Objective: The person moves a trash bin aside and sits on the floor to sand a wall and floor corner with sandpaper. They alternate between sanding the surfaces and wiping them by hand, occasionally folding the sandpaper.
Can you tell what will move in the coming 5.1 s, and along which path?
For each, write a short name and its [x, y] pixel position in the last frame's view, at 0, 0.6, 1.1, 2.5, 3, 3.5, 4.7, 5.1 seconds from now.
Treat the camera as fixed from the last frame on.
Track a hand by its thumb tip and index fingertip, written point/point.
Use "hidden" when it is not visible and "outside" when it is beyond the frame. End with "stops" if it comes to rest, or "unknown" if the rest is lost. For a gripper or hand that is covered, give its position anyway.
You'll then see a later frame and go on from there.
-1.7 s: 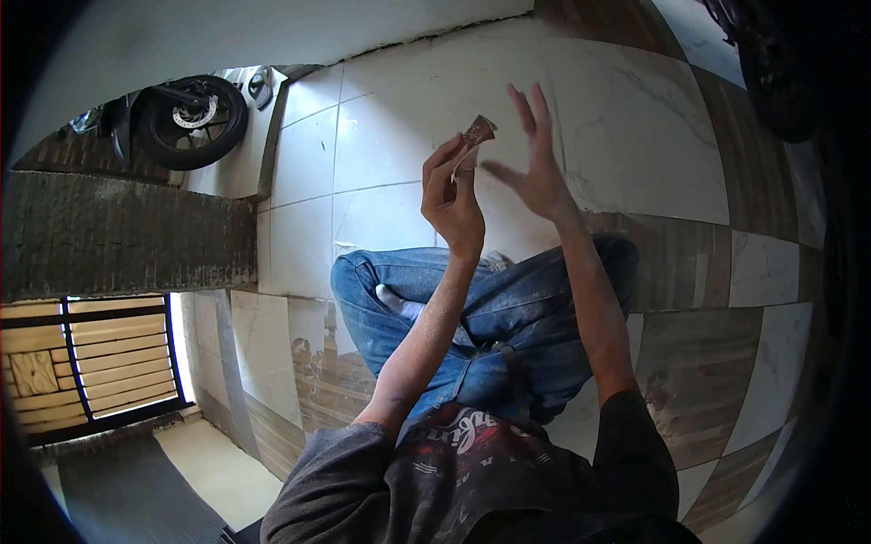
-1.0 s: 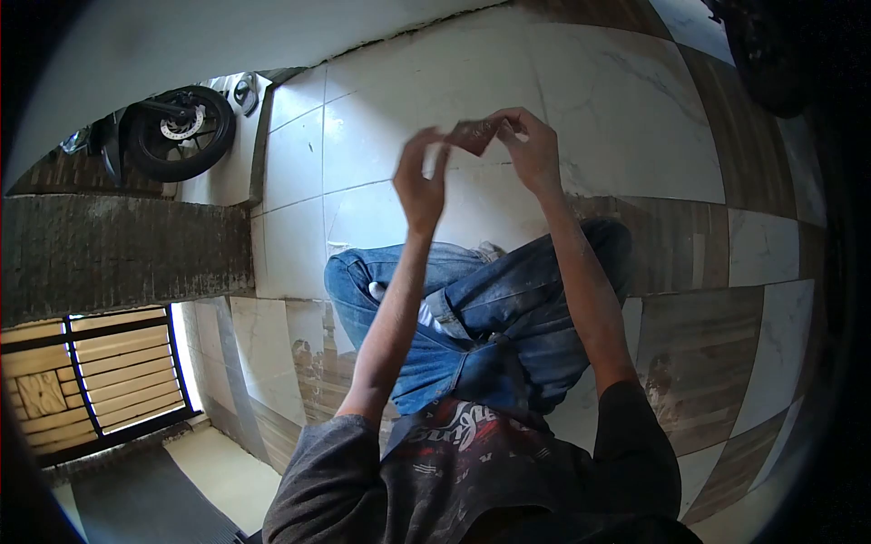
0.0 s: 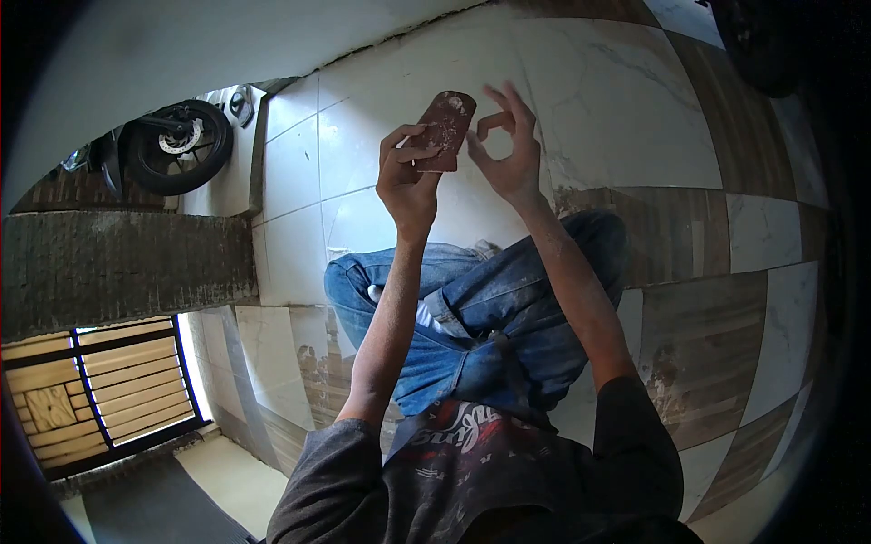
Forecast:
reddish-brown sandpaper sheet: [445, 131] [431, 129] [449, 137] [423, 127] [452, 147] [434, 98] [477, 157] [478, 164]
left hand: [450, 158]/[433, 148] [441, 155]/[422, 142] [435, 153]/[423, 130] [417, 146]/[412, 139] [450, 176]/[429, 157] [425, 171]/[410, 158] [448, 230]/[447, 213] [400, 232]/[397, 221]
right hand: [459, 141]/[489, 87] [447, 153]/[473, 94] [467, 136]/[468, 120] [457, 137]/[470, 88] [464, 146]/[468, 142] [446, 113]/[448, 115] [486, 154]/[488, 149] [480, 160]/[489, 151]

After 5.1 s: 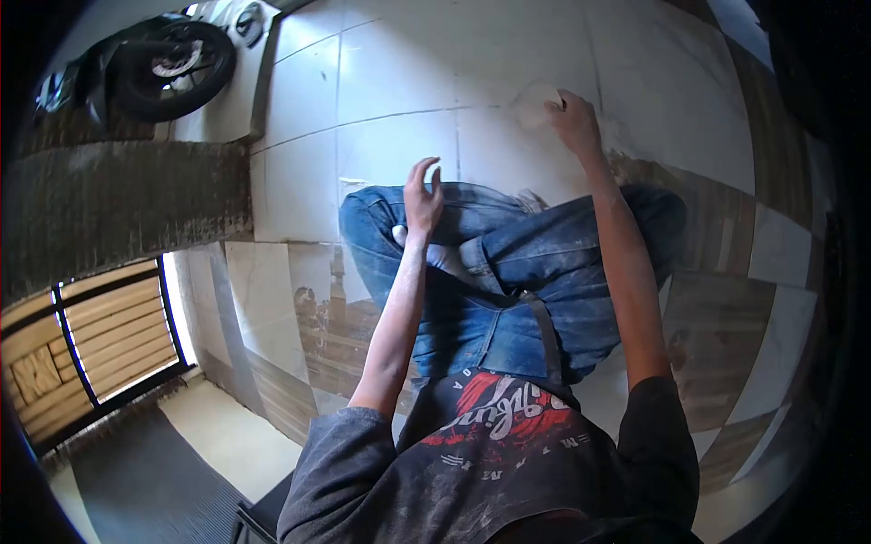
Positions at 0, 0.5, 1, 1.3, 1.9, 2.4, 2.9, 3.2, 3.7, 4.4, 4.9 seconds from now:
reddish-brown sandpaper sheet: [539, 107] [539, 109] [539, 108] [538, 108] [537, 111] [535, 109] [511, 107] [493, 92] [497, 94] [651, 148] [564, 32]
right hand: [544, 104]/[552, 98] [548, 107]/[558, 99] [547, 107]/[557, 101] [548, 106]/[555, 105] [547, 107]/[555, 104] [543, 108]/[553, 103] [526, 103]/[516, 92] [522, 109]/[509, 88] [537, 100]/[518, 83] [536, 138]/[526, 126] [583, 81]/[584, 63]

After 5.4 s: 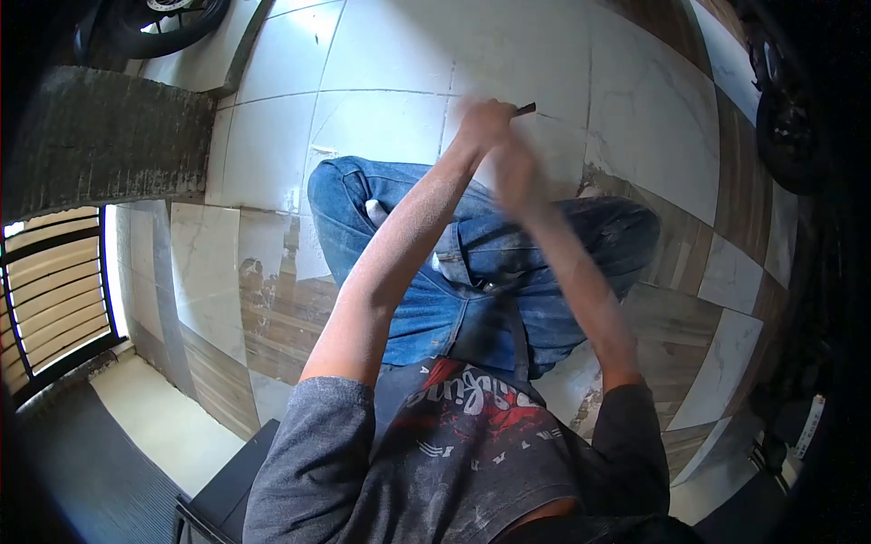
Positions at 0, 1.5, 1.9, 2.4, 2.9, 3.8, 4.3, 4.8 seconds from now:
reddish-brown sandpaper sheet: [521, 110] [360, 214] [369, 233] [387, 234] [378, 228] [382, 227] stops
left hand: [503, 121]/[517, 112] [356, 235]/[375, 207] [367, 251]/[385, 231] [383, 241]/[396, 232] [375, 233]/[387, 221] [378, 233]/[388, 217] stops
right hand: [510, 121]/[499, 102] [519, 514]/[500, 530] [492, 485]/[473, 492] [584, 290]/[584, 289] [603, 340]/[620, 323] [593, 351]/[638, 299] [586, 359]/[646, 288] [585, 365]/[660, 271]

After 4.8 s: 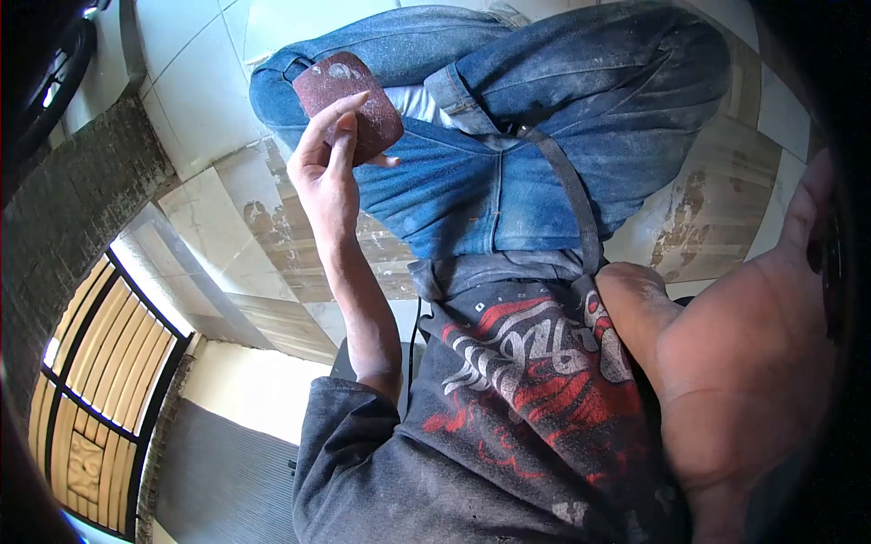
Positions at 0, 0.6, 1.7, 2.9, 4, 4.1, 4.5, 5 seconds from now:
left hand: [346, 119]/[356, 96] [346, 117]/[356, 95] [342, 122]/[355, 101] [348, 118]/[360, 98] [356, 114]/[372, 96] [357, 113]/[373, 94] [358, 118]/[374, 98] [355, 112]/[370, 89]

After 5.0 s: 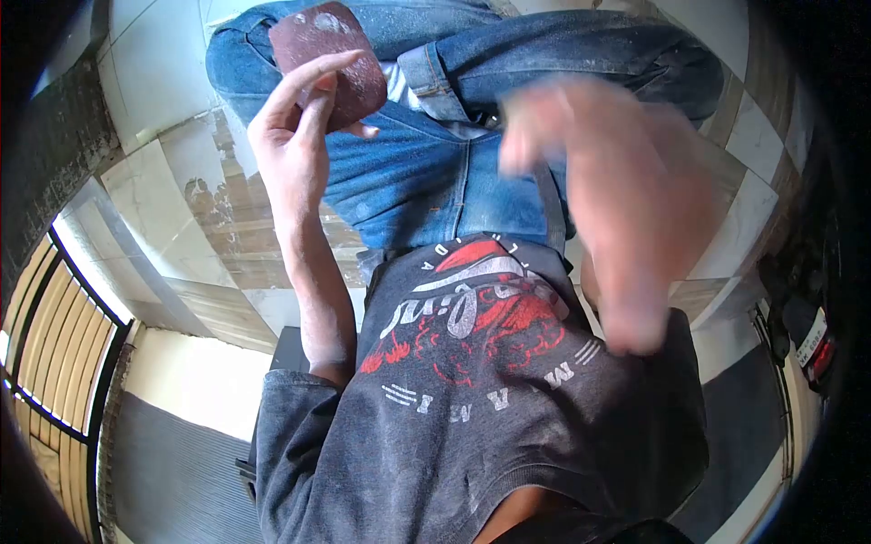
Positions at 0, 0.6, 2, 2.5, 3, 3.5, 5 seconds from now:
reddish-brown sandpaper sheet: [328, 65] [421, 10] [364, 33] [366, 39] [371, 40] hidden outside
left hand: [326, 78]/[349, 53] [415, 24]/outside [365, 48]/outside [367, 52]/outside [373, 54]/outside [381, 44]/outside unknown
right hand: [627, 332]/[594, 258] [518, 6]/outside unknown

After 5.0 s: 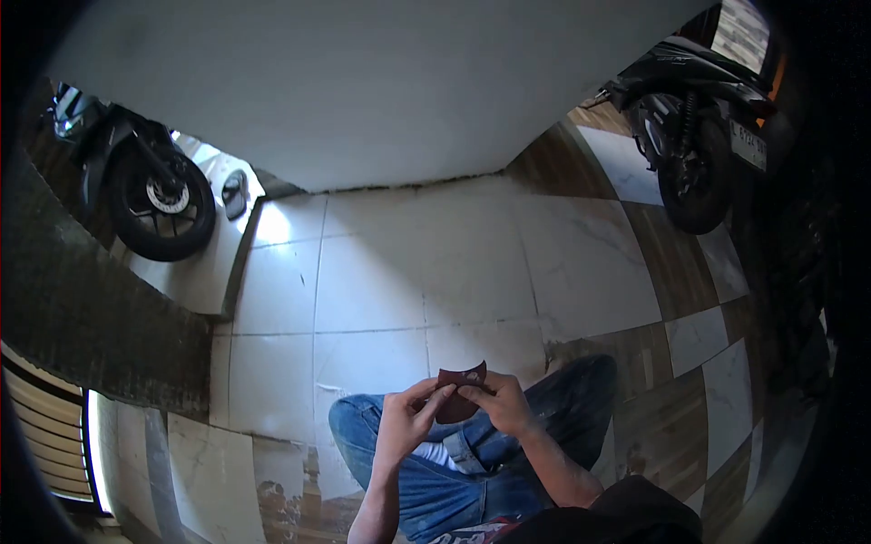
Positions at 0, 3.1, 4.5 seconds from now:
reddish-brown sandpaper sheet: [460, 390] hidden outside

